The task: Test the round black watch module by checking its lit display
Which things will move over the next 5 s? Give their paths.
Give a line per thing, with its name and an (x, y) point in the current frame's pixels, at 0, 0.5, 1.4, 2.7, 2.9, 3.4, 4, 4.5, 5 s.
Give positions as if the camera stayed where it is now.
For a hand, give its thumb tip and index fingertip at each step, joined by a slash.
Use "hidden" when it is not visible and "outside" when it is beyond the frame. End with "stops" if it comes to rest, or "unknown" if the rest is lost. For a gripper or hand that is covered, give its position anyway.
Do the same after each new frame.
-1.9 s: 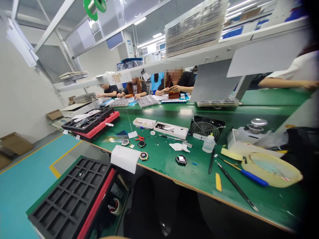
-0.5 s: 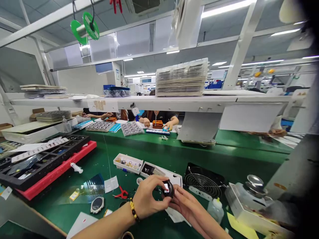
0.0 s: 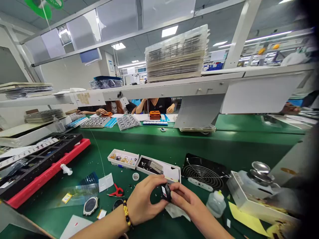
right hand: (171, 191)/(168, 194) (174, 189)/(171, 192) (172, 192)/(165, 186) (169, 191)/(164, 187) (169, 191)/(165, 186) (170, 192)/(170, 191) (170, 191)/(169, 193) (169, 189)/(165, 191) (169, 188)/(166, 192)

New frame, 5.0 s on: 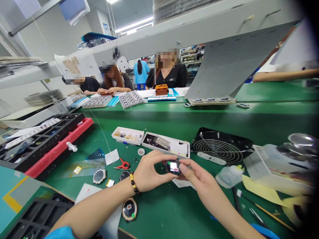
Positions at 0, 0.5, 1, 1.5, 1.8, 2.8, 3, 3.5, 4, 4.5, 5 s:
round black watch module: (173, 167) (175, 166) (176, 169) (176, 170) (174, 172) (173, 173) (176, 175) (174, 172) (177, 170) (176, 172) (176, 172)
left hand: (177, 175)/(177, 158) (178, 175)/(177, 153) (173, 174)/(171, 155) (175, 175)/(164, 151) (171, 177)/(166, 159) (179, 180)/(181, 167) (175, 177)/(184, 172) (176, 177)/(181, 166) (180, 183)/(178, 162) (182, 186)/(179, 164) (181, 186)/(179, 164)
right hand: (179, 164)/(175, 166) (179, 164)/(176, 168) (182, 169)/(175, 166) (182, 169)/(176, 169) (182, 171)/(176, 168) (175, 168)/(173, 169) (168, 173)/(169, 169) (170, 168)/(166, 166) (176, 171)/(166, 162) (180, 165)/(169, 166) (179, 163)/(171, 168)

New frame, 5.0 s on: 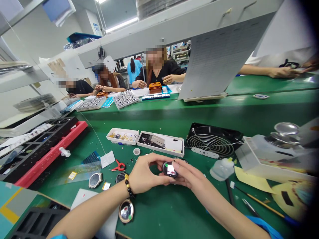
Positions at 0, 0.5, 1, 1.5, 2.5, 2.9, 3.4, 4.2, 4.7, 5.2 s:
left hand: (175, 183)/(172, 161) (175, 183)/(172, 161) (175, 182)/(172, 160) (176, 183)/(172, 161) (176, 181)/(171, 159) (175, 180)/(171, 159) (174, 178)/(171, 158) (171, 178)/(171, 158) stops
right hand: (171, 161)/(165, 166) (170, 162)/(164, 165) (169, 162)/(163, 165) (170, 161)/(163, 165) (171, 161)/(161, 160) (169, 166)/(159, 159) (169, 168)/(160, 160) (168, 167)/(160, 156) (168, 167)/(162, 156) (170, 168)/(162, 155)

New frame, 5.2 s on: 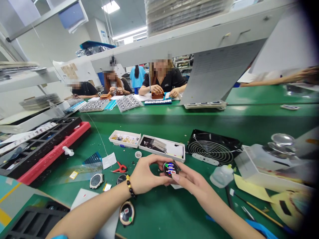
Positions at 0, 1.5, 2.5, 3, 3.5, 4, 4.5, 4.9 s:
left hand: (173, 182)/(172, 161) (173, 181)/(172, 162) (174, 183)/(172, 162) (173, 182)/(174, 164) (172, 181)/(175, 164) (172, 180)/(177, 167) stops
right hand: (173, 171)/(164, 159) (171, 170)/(162, 160) (173, 169)/(164, 160) (172, 168)/(163, 164) (169, 172)/(163, 166) (170, 169)/(163, 166) (167, 173)/(162, 167) (166, 172)/(162, 168)

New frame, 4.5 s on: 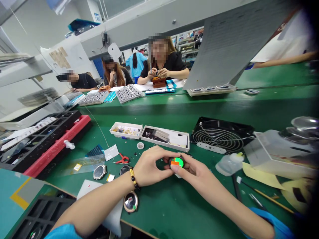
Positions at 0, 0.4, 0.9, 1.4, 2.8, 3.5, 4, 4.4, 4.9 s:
round black watch module: (177, 163) (178, 164) (177, 164) (176, 162) (174, 160) (175, 161) (175, 160) (174, 160) (169, 154)
left hand: (174, 167)/(181, 156) (175, 169)/(182, 158) (176, 170)/(181, 157) (178, 172)/(179, 154) (174, 165)/(176, 153) (173, 166)/(176, 153) (174, 166)/(176, 153) (174, 165)/(176, 151) (172, 161)/(169, 147)
right hand: (171, 164)/(166, 158) (170, 162)/(165, 158) (172, 161)/(165, 156) (176, 163)/(166, 155) (176, 166)/(168, 151) (175, 164)/(167, 151) (176, 164)/(169, 149) (184, 159)/(174, 143) (189, 154)/(172, 143)

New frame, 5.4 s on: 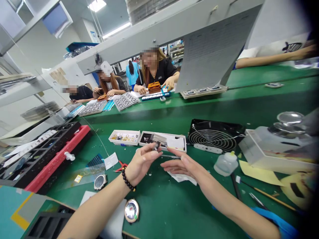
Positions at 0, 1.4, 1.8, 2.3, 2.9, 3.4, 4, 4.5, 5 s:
round black watch module: (157, 146) (170, 166) stops
left hand: (158, 154)/(160, 147) (165, 169)/(169, 157) stops
right hand: (181, 155)/(165, 148) (164, 169)/(163, 160) stops

